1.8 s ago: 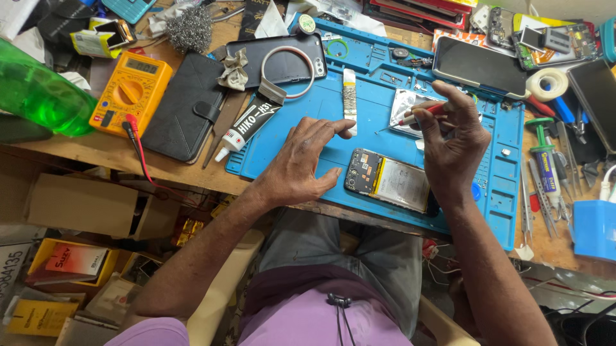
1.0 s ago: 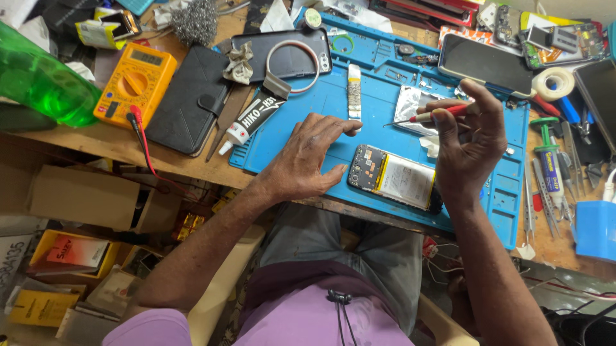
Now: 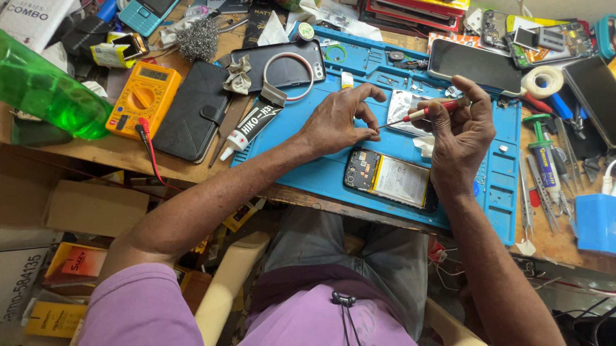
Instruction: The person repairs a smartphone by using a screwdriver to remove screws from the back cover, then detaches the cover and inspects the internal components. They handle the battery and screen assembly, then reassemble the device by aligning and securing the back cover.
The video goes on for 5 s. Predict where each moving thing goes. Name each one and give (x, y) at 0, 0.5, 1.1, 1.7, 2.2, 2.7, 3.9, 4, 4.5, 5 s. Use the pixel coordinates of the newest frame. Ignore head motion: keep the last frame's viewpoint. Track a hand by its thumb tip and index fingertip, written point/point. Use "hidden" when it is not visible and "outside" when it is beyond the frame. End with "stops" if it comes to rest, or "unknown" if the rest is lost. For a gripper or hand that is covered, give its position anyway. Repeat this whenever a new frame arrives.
red precision screwdriver: (424, 112) (427, 125) (418, 127) (403, 157) (397, 156) (395, 158) (378, 163) (364, 173) (402, 149) (423, 122)
left hand: (379, 139)/(382, 100) (369, 134)/(375, 106) (360, 117)/(371, 96) (335, 164)/(347, 160) (330, 180)/(345, 171) (330, 182)/(348, 171) (347, 192)/(357, 127) (346, 192)/(356, 127) (342, 191)/(354, 128) (347, 186)/(348, 118)
right hand: (432, 105)/(454, 80) (437, 118)/(459, 98) (418, 123)/(439, 101) (409, 142)/(429, 126) (400, 144)/(418, 129) (397, 149)/(417, 131) (361, 165)/(368, 135) (358, 181)/(348, 158) (399, 152)/(412, 141) (419, 122)/(438, 99)

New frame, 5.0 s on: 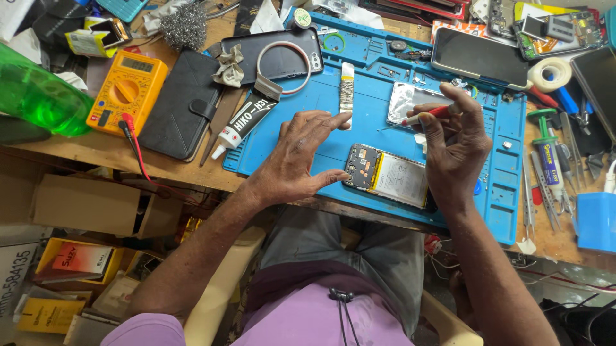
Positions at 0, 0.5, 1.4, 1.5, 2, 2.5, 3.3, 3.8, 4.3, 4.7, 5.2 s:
red precision screwdriver: (425, 116) (401, 133) (398, 133) (398, 133) (399, 135) (398, 134) (377, 135) (416, 127) (449, 120) (472, 116) (478, 108)
left hand: (345, 183)/(347, 112) (333, 171)/(346, 136) (334, 171)/(347, 150) (334, 170)/(349, 151) (335, 170)/(348, 152) (346, 186)/(350, 125) (350, 190)/(355, 119) (328, 198)/(337, 143) (325, 185)/(333, 128) (324, 186)/(337, 124) (320, 179)/(328, 122)
right hand: (422, 116)/(443, 92) (408, 125)/(431, 100) (402, 127)/(422, 105) (402, 128)/(422, 105) (402, 130)/(426, 108) (391, 132)/(412, 107) (369, 145)/(363, 111) (355, 148)/(353, 122) (373, 138)/(375, 100) (451, 128)/(475, 83) outside

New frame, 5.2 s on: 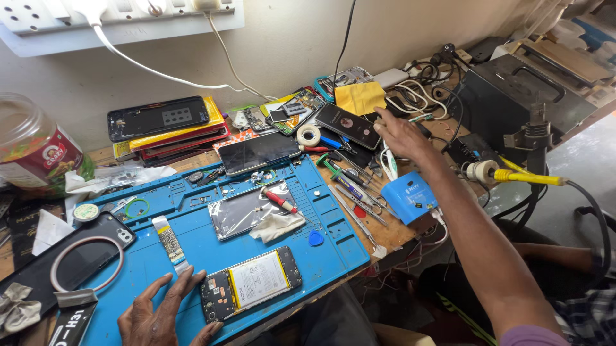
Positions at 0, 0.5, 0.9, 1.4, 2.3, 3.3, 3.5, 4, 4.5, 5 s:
opened smartphone with exposed battery: (251, 284) (251, 284) (251, 284) (251, 284) (242, 235) (227, 258) (230, 259) stops
black smartphone showing a call screen: (348, 127) (345, 123) (345, 147) stops
left hand: (217, 324)/(187, 272) (217, 325)/(185, 270) (204, 328)/(181, 277) (186, 329)/(183, 284) (196, 273)/(163, 205) (205, 248)/(200, 231) (210, 249)/(205, 236) (216, 249)/(209, 232) stops
right hand: (377, 123)/(379, 106) (364, 134)/(378, 104) (383, 119)/(384, 101) (385, 138)/(368, 113) (276, 241)/(260, 226) (236, 252)/(233, 249) (239, 254)/(236, 251) (241, 254)/(237, 251) stops

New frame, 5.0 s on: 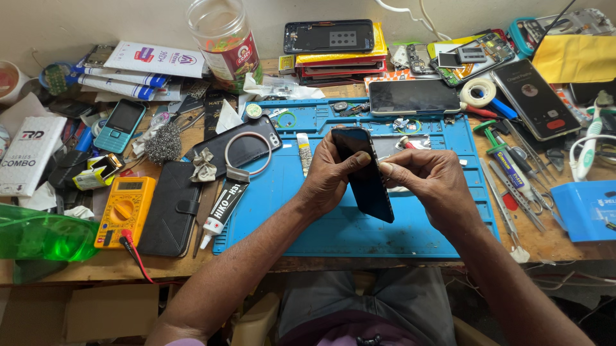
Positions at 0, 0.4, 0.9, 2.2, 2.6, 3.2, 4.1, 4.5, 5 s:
opened smartphone with exposed battery: (364, 175) (363, 174) (367, 161) (398, 174) (412, 172) (400, 186) (387, 168) (361, 141) (362, 140)
left hand: (364, 157)/(357, 141) (363, 156)/(357, 139) (335, 126)/(353, 123) (381, 185)/(375, 174) (385, 193)/(382, 181) (379, 184)/(375, 172) (355, 144)/(360, 131) (322, 135)/(375, 131) (319, 133)/(373, 131)
right hand: (386, 169)/(378, 164) (387, 169)/(379, 164) (384, 179)/(380, 166) (413, 190)/(409, 177) (418, 193)/(412, 184) (395, 180)/(394, 175) (407, 181)/(410, 175) (373, 164)/(372, 148) (381, 156)/(389, 105)

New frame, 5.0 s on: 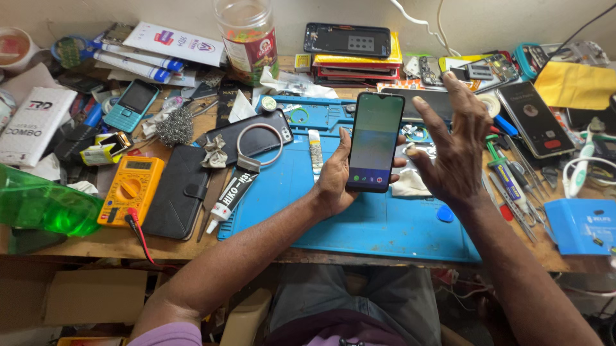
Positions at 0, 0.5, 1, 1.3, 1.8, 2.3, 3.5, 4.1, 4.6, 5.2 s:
red precision screwdriver: (423, 154) (423, 154) (423, 154) (423, 154) (423, 154) hidden (452, 146) (482, 125) hidden hidden
opened smartphone with exposed battery: (375, 142) (375, 104) (314, 70) (371, 120) (357, 185) (314, 194) (326, 201) (347, 215) stops
black back cover in clear plastic wrap: (405, 151) (405, 151) (405, 151) (405, 151) (405, 151) (405, 151) (405, 151) (405, 151) (413, 165) (406, 144)
small white cloth: (411, 185) (411, 185) (411, 185) (411, 185) (411, 185) (411, 185) (411, 185) (468, 158) stops
left hand: (339, 129)/(390, 132) (340, 92)/(390, 89) (280, 72)/(332, 60) (365, 115)/(370, 108) (343, 185)/(343, 171) (294, 188)/(297, 173) (333, 186)/(343, 164) (365, 192)/(365, 183) (359, 182)/(374, 132) (368, 145)/(370, 117)
right hand: (402, 155)/(412, 107) (428, 121)/(428, 80) (439, 106)/(447, 88) (384, 179)/(393, 139) (401, 194)/(392, 179) (397, 160)/(401, 157) (445, 153)/(450, 134) (488, 156)/(480, 134) (426, 168)/(440, 138) (434, 122)/(442, 95)

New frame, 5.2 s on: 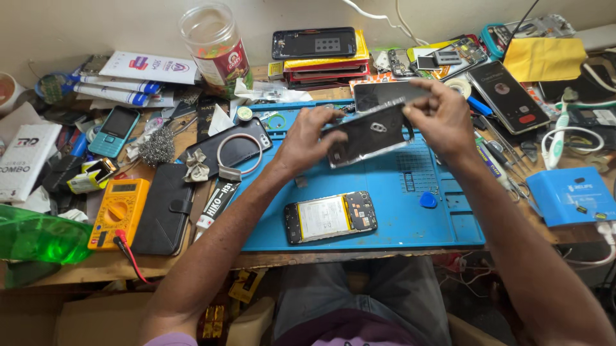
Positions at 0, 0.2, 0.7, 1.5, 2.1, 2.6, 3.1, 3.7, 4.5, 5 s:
black back cover in clear plastic wrap: (368, 136) (361, 123) (327, 96) (299, 92) (294, 93) (292, 96) (292, 98) (298, 93) (295, 90) (310, 96)
left hand: (345, 142)/(344, 113) (346, 127)/(352, 122) (329, 116)/(333, 107) (325, 114)/(320, 105) (323, 120)/(317, 114) (323, 121)/(319, 114) (320, 118)/(314, 111) (324, 118)/(319, 111) (318, 112)/(295, 97) (279, 85)/(288, 86)
right hand: (407, 110)/(411, 82) (382, 78)/(379, 56) (352, 128)/(346, 114) (338, 136)/(337, 125) (349, 122)/(354, 121) (334, 129)/(346, 116) (361, 114)/(359, 120) (355, 105)/(358, 111) (358, 121)/(355, 121) (368, 110)/(366, 109)

